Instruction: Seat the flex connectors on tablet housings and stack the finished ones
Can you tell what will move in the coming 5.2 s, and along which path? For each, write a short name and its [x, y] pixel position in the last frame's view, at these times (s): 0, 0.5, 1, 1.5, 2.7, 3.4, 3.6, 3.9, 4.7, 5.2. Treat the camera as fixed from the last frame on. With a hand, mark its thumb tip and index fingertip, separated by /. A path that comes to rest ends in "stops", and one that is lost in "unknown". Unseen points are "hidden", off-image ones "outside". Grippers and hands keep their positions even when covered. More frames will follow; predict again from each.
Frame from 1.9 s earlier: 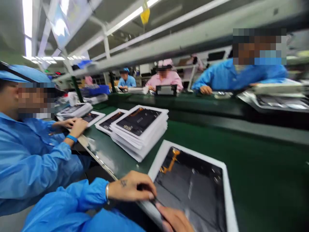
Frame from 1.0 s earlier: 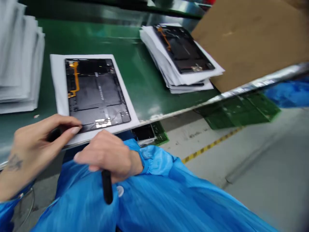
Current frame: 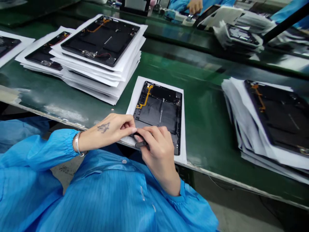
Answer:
black pry stick: [141, 144] [146, 138] [142, 141] [140, 142] [143, 139] [137, 149] [135, 149] [133, 149] [159, 140] hidden
left hand: [136, 128]/[130, 131] [131, 125]/[133, 125] [134, 125]/[133, 127] [133, 124]/[131, 126] [134, 127]/[135, 127] [127, 125]/[128, 126] [124, 127]/[127, 128] [122, 127]/[127, 124] [123, 131]/[131, 125] [128, 133]/[139, 119]
right hand: [140, 134]/[136, 132] [138, 128]/[135, 132] [139, 129]/[135, 132] [139, 130]/[135, 133] [142, 131]/[136, 133] [141, 135]/[134, 130] [138, 136]/[131, 129] [136, 136]/[130, 130] [150, 146]/[148, 115] [149, 136]/[134, 125]

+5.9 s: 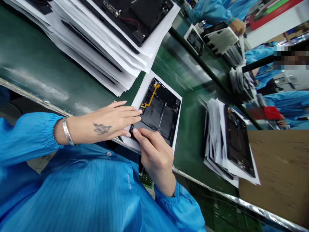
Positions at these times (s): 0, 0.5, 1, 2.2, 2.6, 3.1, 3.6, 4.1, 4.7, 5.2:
black pry stick: hidden hidden hidden [177, 170] [148, 167] [174, 150] [164, 145] [177, 158] [166, 170] [189, 162]
left hand: [130, 131]/[143, 120] [130, 133]/[143, 120] [131, 132]/[142, 119] [120, 135]/[135, 132] [121, 134]/[134, 131] [133, 139]/[145, 132] [134, 141]/[141, 132] [127, 137]/[134, 134] [141, 143]/[144, 136] [151, 114]/[148, 81]
right hand: [141, 139]/[132, 131] [145, 136]/[135, 131] [141, 138]/[133, 132] [175, 172]/[152, 144] [140, 151]/[142, 143] [159, 142]/[153, 138] [148, 135]/[142, 135] [160, 145]/[154, 146] [151, 154]/[146, 151] [181, 151]/[172, 147]

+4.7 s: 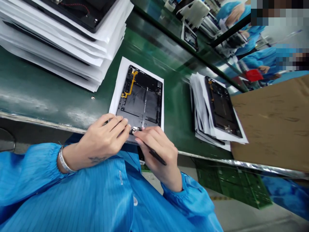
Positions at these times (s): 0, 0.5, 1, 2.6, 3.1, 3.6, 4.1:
black tablet housing on white sheet: [141, 100] [141, 100] [153, 103] hidden hidden hidden hidden
black tablet housing on white sheet: [223, 107] [223, 107] [223, 107] [223, 107] [223, 107] [230, 104] [217, 98]
black pry stick: [153, 151] [173, 138] [186, 156] [244, 139] [241, 143] [251, 142] [220, 129]
left hand: [126, 132]/[129, 125] [127, 101]/[119, 70] [159, 85]/[141, 84] unknown
right hand: [138, 140]/[132, 138] [163, 129]/[155, 128] [173, 144]/[175, 147] [246, 136]/[232, 129] [233, 140]/[228, 135] [257, 138]/[244, 136] [229, 124]/[215, 121]

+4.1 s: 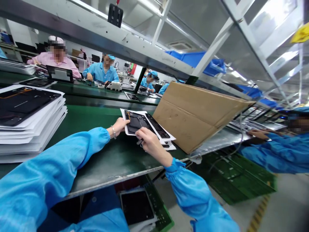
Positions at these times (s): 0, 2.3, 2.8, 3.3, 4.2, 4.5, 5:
black tablet housing on white sheet: [138, 123] [87, 149] stops
black pry stick: [140, 141] hidden hidden [65, 188] [66, 190] [65, 190] [61, 199]

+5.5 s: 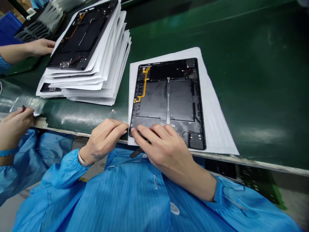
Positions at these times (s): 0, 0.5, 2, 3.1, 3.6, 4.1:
black pry stick: [137, 153] [151, 150] hidden hidden hidden hidden
left hand: [122, 132]/[130, 126] [124, 139]/[134, 131] [134, 137]/[139, 122] [134, 138]/[138, 121] [134, 137]/[138, 121] [134, 140]/[137, 132]
right hand: [142, 137]/[135, 130] [138, 158]/[137, 121] [144, 137]/[138, 133] [154, 128]/[141, 124] [142, 136]/[136, 132] unknown

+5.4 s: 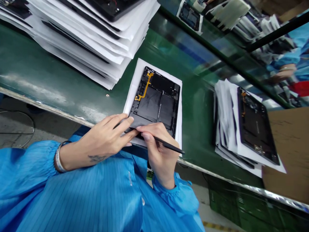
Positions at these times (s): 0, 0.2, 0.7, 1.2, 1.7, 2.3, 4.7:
black pry stick: [162, 142] [160, 142] [176, 150] [177, 149] [166, 172] [193, 157] hidden
left hand: [132, 140]/[136, 128] [128, 141]/[136, 130] [128, 138]/[133, 130] [127, 135]/[132, 130] [136, 137]/[141, 130] [133, 119]/[143, 100] [117, 112]/[146, 115]
right hand: [144, 131]/[136, 132] [142, 131]/[134, 133] [158, 139]/[152, 140] [159, 140]/[153, 141] [150, 150]/[144, 144] [171, 141]/[165, 139] [274, 161]/[249, 145]

